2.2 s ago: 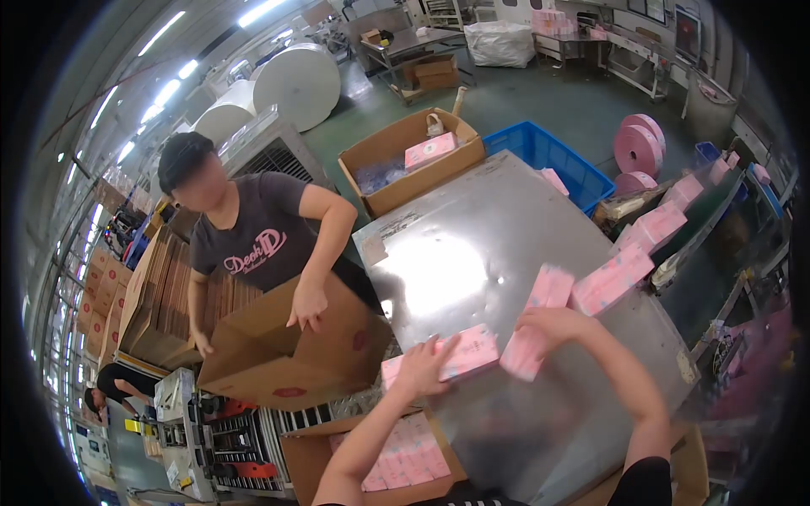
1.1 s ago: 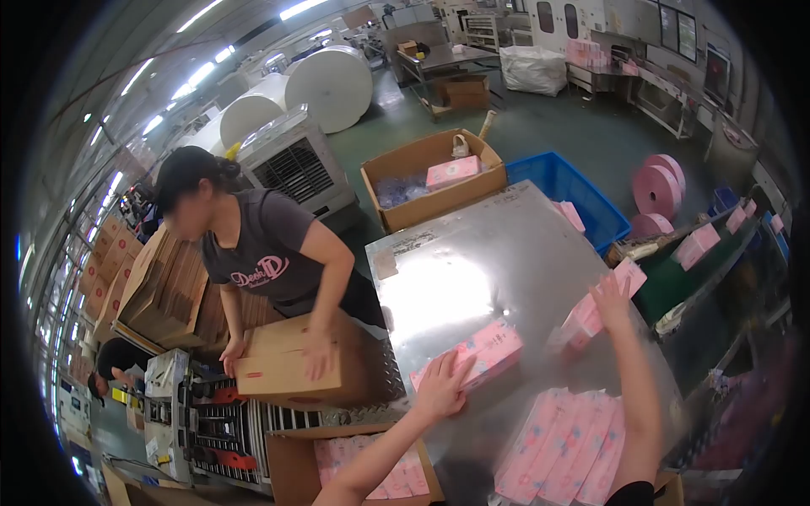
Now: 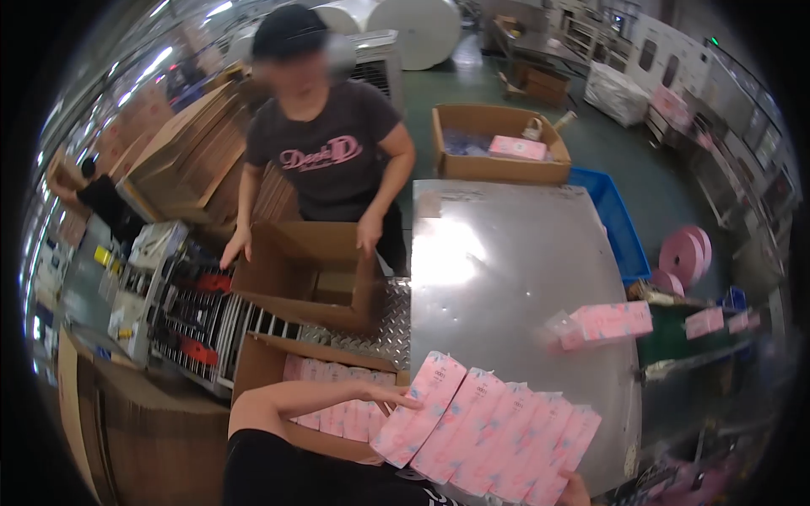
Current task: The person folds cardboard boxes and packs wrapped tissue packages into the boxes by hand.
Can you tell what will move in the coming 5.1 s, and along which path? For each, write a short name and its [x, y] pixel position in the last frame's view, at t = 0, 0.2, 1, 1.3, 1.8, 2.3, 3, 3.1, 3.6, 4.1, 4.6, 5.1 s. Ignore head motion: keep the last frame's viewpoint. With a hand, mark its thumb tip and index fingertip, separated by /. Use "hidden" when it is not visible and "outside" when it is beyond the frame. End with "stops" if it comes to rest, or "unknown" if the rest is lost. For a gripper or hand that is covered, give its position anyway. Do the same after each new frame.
pink tissue pack: [421, 407] [405, 407] [232, 410] [247, 385] [265, 388] [254, 370] hidden hidden hidden hidden hidden hidden
pink tissue pack: [495, 438] [483, 436] [283, 434] [294, 413] [301, 399] [301, 399] [301, 399] [301, 399] hidden hidden hidden hidden
pink tissue pack: [529, 447] [522, 442] [315, 443] [325, 416] [333, 414] [233, 348] [233, 348] [233, 348] hidden hidden hidden hidden
pink tissue pack: [564, 455] [541, 457] [284, 455] [324, 423] [343, 417] [340, 407] hidden hidden hidden hidden hidden hidden
pink tissue pack: [458, 425] [431, 429] [243, 425] [268, 396] [293, 398] [227, 338] [227, 338] [227, 338] hidden hidden hidden hidden
cardboard box of tissue packs: [323, 398] [323, 398] [323, 398] [323, 398] [323, 398] [307, 386] [233, 341] [229, 336] [218, 346] [184, 307] [167, 314] [167, 314]
empty cardboard box: [89, 424] [89, 424] [89, 424] [89, 424] [89, 424] [89, 424] [89, 424] [89, 424] [89, 424] [89, 424] [66, 395] hidden
left hand: [422, 406]/[422, 397] [395, 411]/[405, 397] [221, 407]/[224, 395] [253, 407]/[266, 380] [278, 397]/[275, 377] [232, 363]/[238, 354] [225, 354]/[230, 328] [221, 345]/[231, 330] [221, 348]/[220, 336] [201, 315]/[200, 303] [156, 322]/[155, 312] [75, 354]/[72, 350]
right hand: [568, 468]/[559, 462] [569, 457]/[566, 446] [351, 469]/[371, 433] [351, 448]/[338, 406] [347, 395]/[344, 382] [275, 364]/[287, 352] [230, 407]/[248, 373] [231, 391]/[244, 362] [261, 378]/[284, 376] [232, 342]/[241, 335] [261, 404]/[264, 397] [329, 442]/[331, 431]

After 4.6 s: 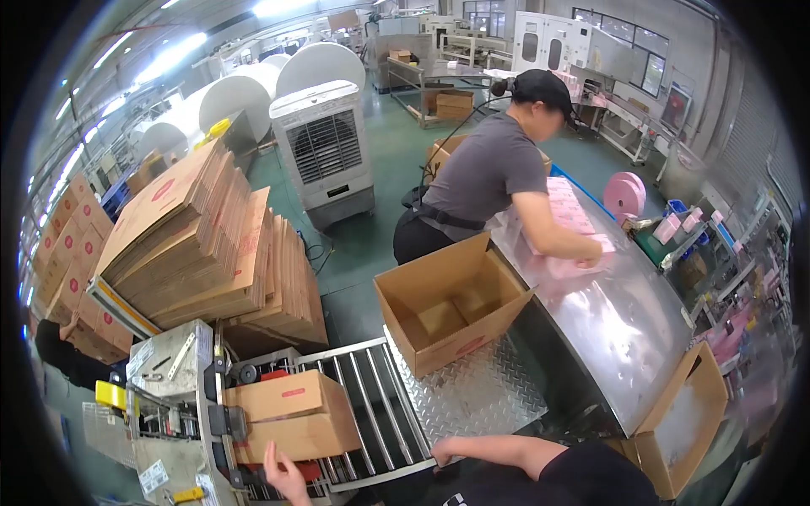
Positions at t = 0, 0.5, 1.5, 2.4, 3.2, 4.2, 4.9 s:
empty cardboard box: hidden hidden [532, 495] [529, 421] [514, 415] [538, 407] [445, 453]
right hand: [443, 464]/[436, 458] [534, 437]/[523, 431] [582, 443]/[576, 416] [582, 396]/[599, 365] [573, 399]/[566, 364] [562, 388]/[572, 338] [540, 436]/[515, 422]

